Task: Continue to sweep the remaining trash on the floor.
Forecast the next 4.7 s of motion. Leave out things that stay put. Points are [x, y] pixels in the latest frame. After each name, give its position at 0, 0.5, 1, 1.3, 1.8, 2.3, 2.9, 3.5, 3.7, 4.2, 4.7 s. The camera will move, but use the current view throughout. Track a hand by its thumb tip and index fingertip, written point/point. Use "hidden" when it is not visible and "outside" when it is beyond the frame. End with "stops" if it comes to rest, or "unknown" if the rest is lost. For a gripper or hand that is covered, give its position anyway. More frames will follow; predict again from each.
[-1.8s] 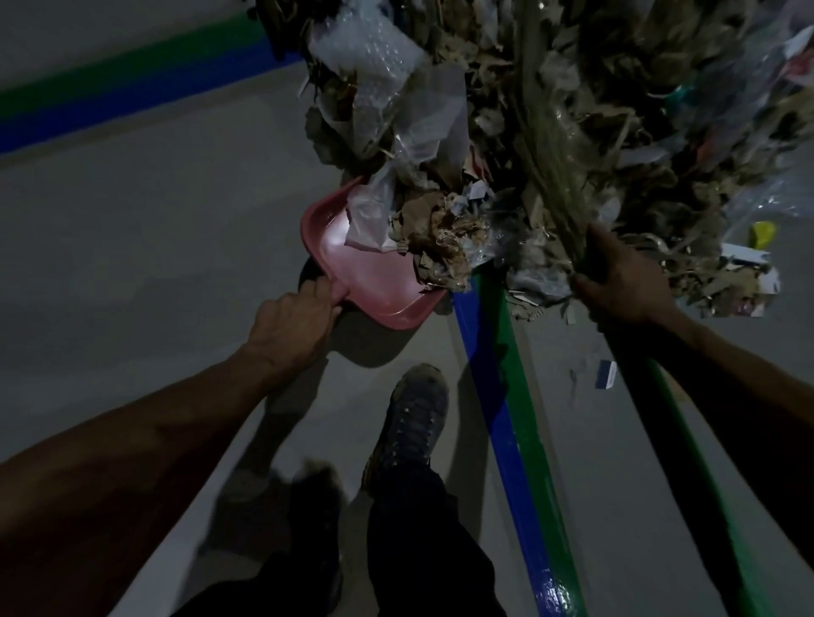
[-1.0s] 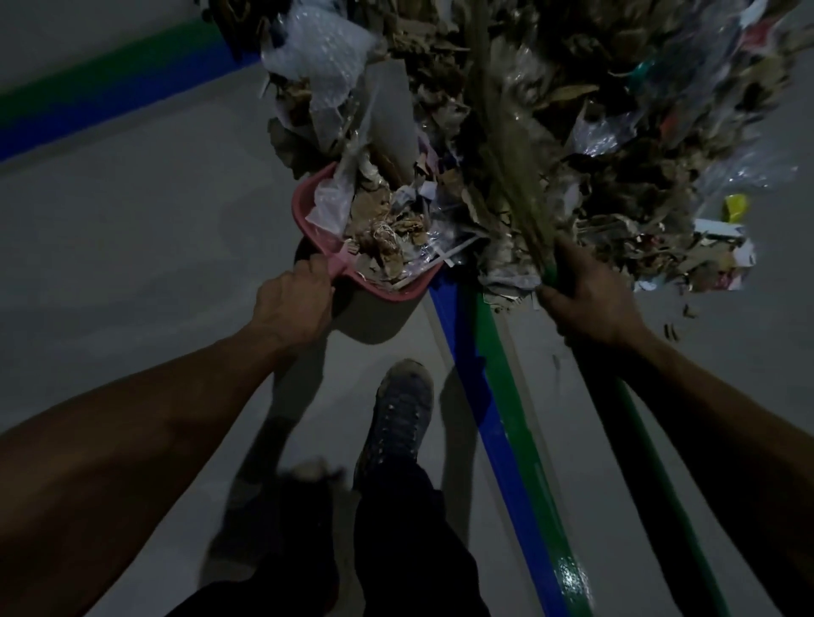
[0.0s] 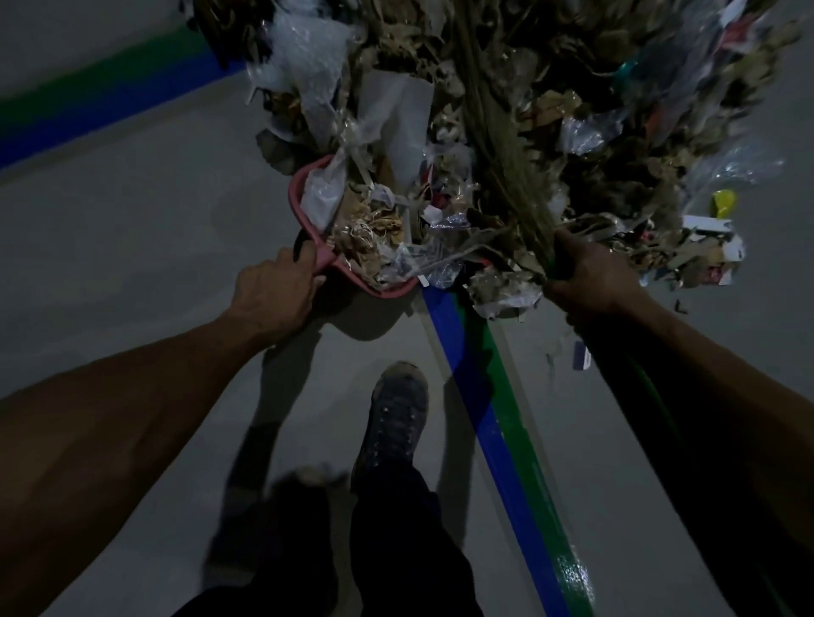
pink plastic dustpan: [350, 244] [358, 247] [343, 269] [128, 504] hidden hidden hidden hidden hidden hidden hidden
grass broom with green handle: [570, 286] [473, 336] [529, 467] outside hidden hidden hidden hidden hidden hidden hidden
crumpled clear plastic wrap: [303, 57] [303, 57] [264, 34] hidden hidden hidden hidden hidden hidden outside outside
bunch of cardboard scraps and white sheet: [375, 216] [378, 217] [382, 216] [316, 272] hidden hidden outside outside outside hidden outside
left hand: [320, 276]/[304, 244] [337, 281]/[321, 270] [304, 344]/[284, 318] outside/[41, 574] unknown
right hand: [552, 282]/[540, 250] [455, 328]/[456, 289] [511, 453]/[512, 361] outside unknown

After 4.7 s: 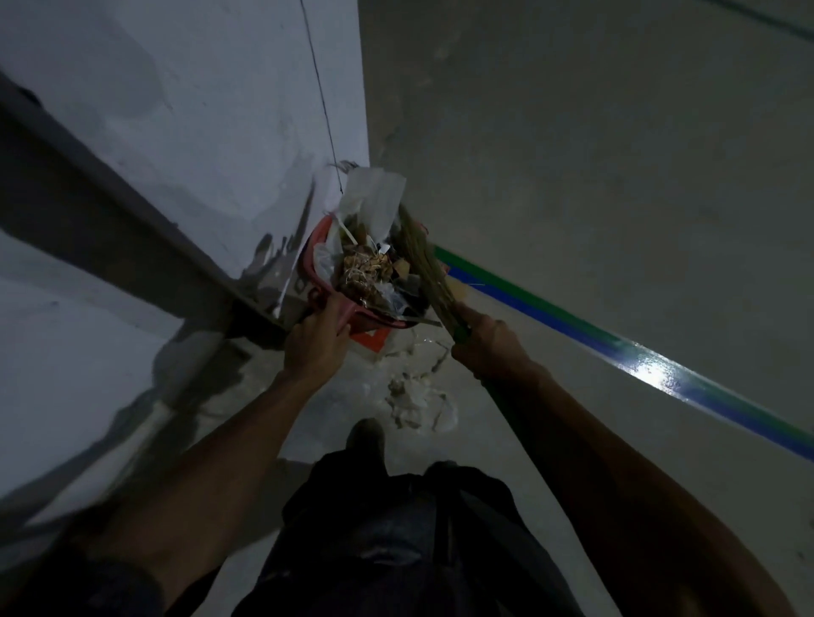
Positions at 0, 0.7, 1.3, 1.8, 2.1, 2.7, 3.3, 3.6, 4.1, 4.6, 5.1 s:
pink plastic dustpan: [359, 280] [349, 269] [342, 224] [338, 229] [336, 227] [335, 275] [356, 359] [359, 367] [353, 368] [358, 370] [356, 378]
grass broom with green handle: [464, 337] [431, 314] [401, 250] [404, 279] [405, 289] [407, 393] [429, 490] [417, 473] [384, 425] [416, 471] [385, 501]
crumpled clear plastic wrap: [417, 398] [417, 398] [417, 398] [417, 398] [417, 398] [417, 398] [417, 398] [417, 398] [429, 401] [431, 419] [434, 420]
left hand: [348, 330]/[341, 295] [336, 302]/[333, 274] [347, 241]/[344, 239] [348, 254]/[344, 250] [347, 258]/[336, 247] [312, 309]/[307, 297] [309, 385]/[318, 361] [323, 386]/[331, 367] [321, 385]/[331, 366] [328, 380]/[336, 370] [329, 388]/[339, 372]
right hand: [458, 344]/[451, 300] [422, 321]/[419, 294] [390, 249]/[398, 245] [399, 279]/[402, 270] [400, 291]/[406, 279] [392, 379]/[404, 363] [412, 468]/[435, 457] [406, 452]/[422, 447] [377, 406]/[388, 403] [414, 450]/[423, 449] [379, 486]/[387, 484]

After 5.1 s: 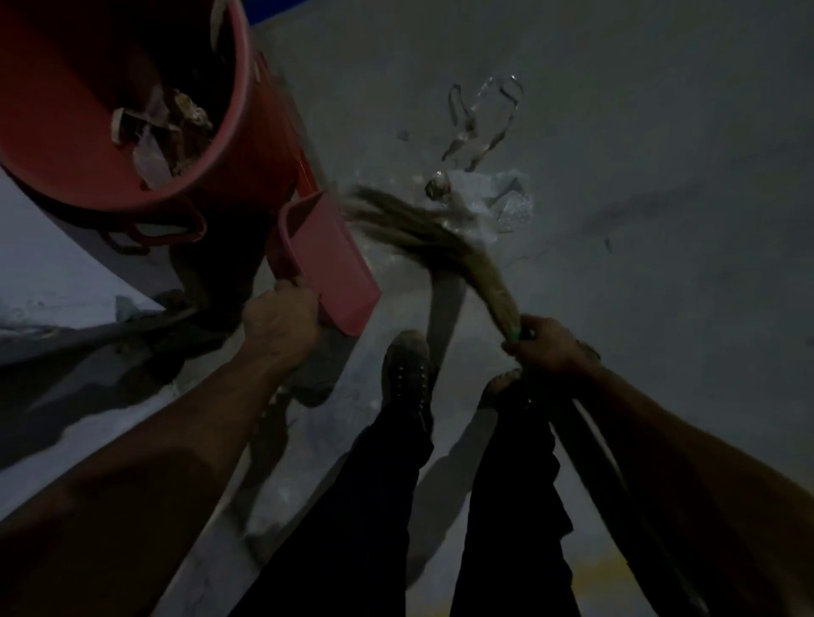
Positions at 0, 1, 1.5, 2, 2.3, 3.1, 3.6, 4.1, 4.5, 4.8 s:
pink plastic dustpan: [326, 263] [404, 209] [439, 181] [429, 188] [454, 155] [505, 94] [503, 79] [506, 64] outside outside
grass broom with green handle: [528, 350] [609, 273] [688, 335] [579, 269] [677, 200] [700, 83] [614, 125] [606, 153] [780, 23] outside
crumpled clear plastic wrap: [483, 193] [602, 79] [607, 66] [607, 66] [602, 33] [570, 18] [500, 67] [463, 99] [424, 2] outside
left hand: [307, 315]/[295, 282] [385, 273]/[362, 243] [411, 247]/[392, 221] [397, 243]/[382, 227] [421, 210]/[404, 203] [478, 142]/[465, 141] [472, 132]/[465, 126] [480, 116]/[459, 120] [476, 0]/[435, 3] outside
right hand: [503, 344]/[508, 330] [586, 252]/[593, 234] [676, 308]/[674, 305] [574, 231]/[581, 231] [653, 177]/[664, 172] [677, 78]/[690, 64] [600, 126]/[600, 93] [588, 155]/[588, 110] [739, 42]/outside outside

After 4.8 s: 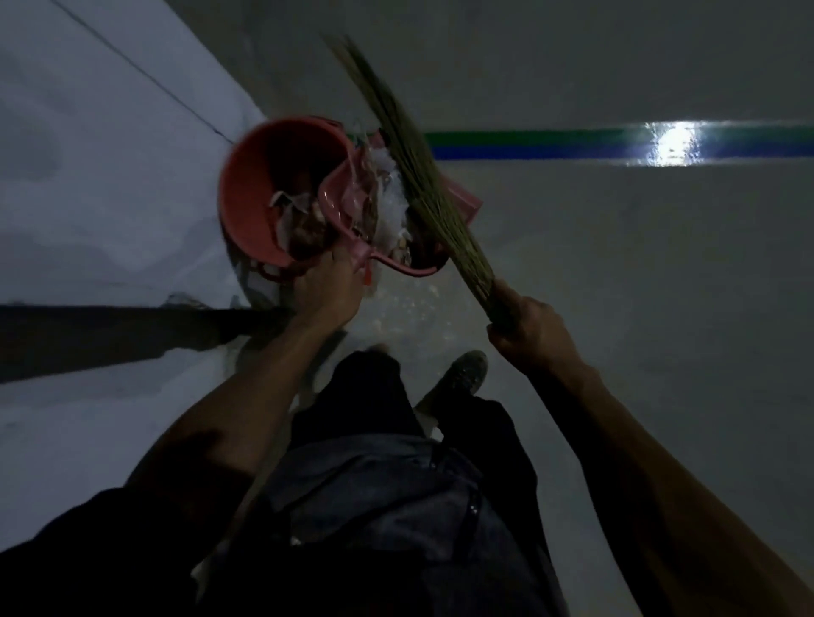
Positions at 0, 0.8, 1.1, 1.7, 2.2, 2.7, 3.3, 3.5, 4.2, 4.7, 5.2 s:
pink plastic dustpan: [392, 210] [189, 168] [193, 169] [346, 122] [656, 191] outside outside outside outside outside outside
grass broom with green handle: [506, 318] [339, 243] [341, 246] [497, 272] [758, 407] outside outside outside outside outside outside
crumpled clear plastic wrap: [379, 204] [287, 203] [317, 204] [317, 204] [317, 204] hidden hidden hidden hidden hidden hidden
left hand: [362, 269]/[344, 259] [187, 188]/[180, 194] [186, 188]/[177, 189] [283, 173]/[286, 162] [524, 242]/[558, 201] outside outside outside outside outside outside
right hand: [490, 326]/[494, 275] [325, 247]/[329, 207] [328, 249]/[336, 209] [478, 259]/[528, 219] [746, 398]/outside outside outside outside outside outside outside

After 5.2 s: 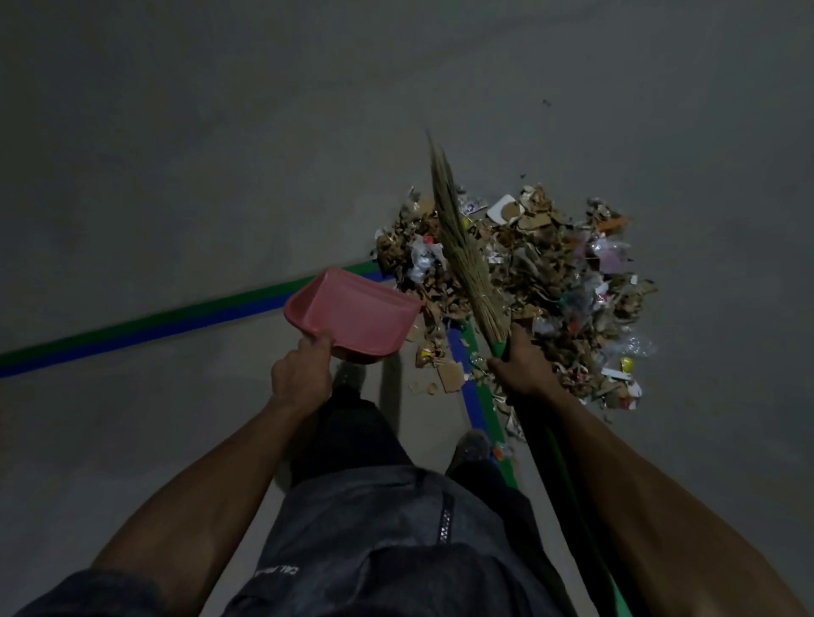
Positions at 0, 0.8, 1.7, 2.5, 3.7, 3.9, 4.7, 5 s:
pink plastic dustpan: [352, 314] [322, 271] [336, 261] [330, 291] [332, 368] [334, 370] [339, 320] [357, 289]
grass broom with green handle: [504, 352] [370, 292] [403, 314] [420, 376] [430, 455] [445, 462] [433, 362] [449, 309]
bunch of brown scraps, foil and wrappers: [422, 254] [422, 254] [457, 250] [455, 259] stops
left hand: [323, 364]/[324, 336] [299, 287]/[302, 279] [314, 275]/[319, 267] [307, 315]/[310, 300] [305, 411]/[311, 386] [307, 408]/[312, 385] [318, 354]/[319, 330] [333, 315]/[337, 295]
right hand: [489, 359]/[504, 335] [358, 278]/[366, 281] [395, 307]/[405, 306] [411, 369]/[423, 366] [419, 457]/[431, 439] [432, 464]/[444, 451] [423, 363]/[437, 335] [440, 308]/[455, 286]

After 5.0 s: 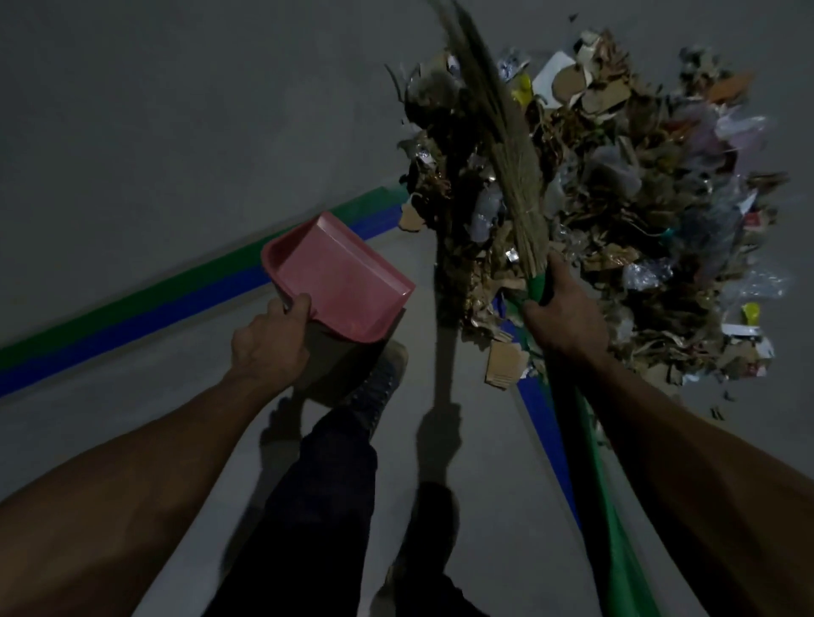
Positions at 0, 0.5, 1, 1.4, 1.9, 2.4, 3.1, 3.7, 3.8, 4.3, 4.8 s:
pink plastic dustpan: [337, 277] [361, 220] [396, 209] [401, 208] [396, 216] [396, 227] [388, 228] outside outside hidden hidden
grass broom with green handle: [544, 299] [575, 243] [558, 261] [535, 262] [562, 280] [493, 311] [507, 352] outside outside hidden hidden
bunch of brown scraps, foil and wrappers: [473, 184] [473, 184] [449, 184] [438, 194] [431, 203] [419, 207] [416, 205] [224, 374] [139, 455] outside outside
left hand: [300, 342]/[299, 298] [316, 266]/[325, 229] [356, 237]/[365, 207] [363, 235]/[373, 210] [366, 237]/[375, 204] [361, 252]/[376, 216] [358, 268]/[359, 234] outside outside unknown
right hand: [526, 300]/[549, 247] [556, 231]/[565, 204] [543, 262]/[557, 212] [521, 266]/[525, 231] [552, 286]/[563, 242] [483, 317]/[499, 274] [494, 362]/[516, 299] outside outside unknown

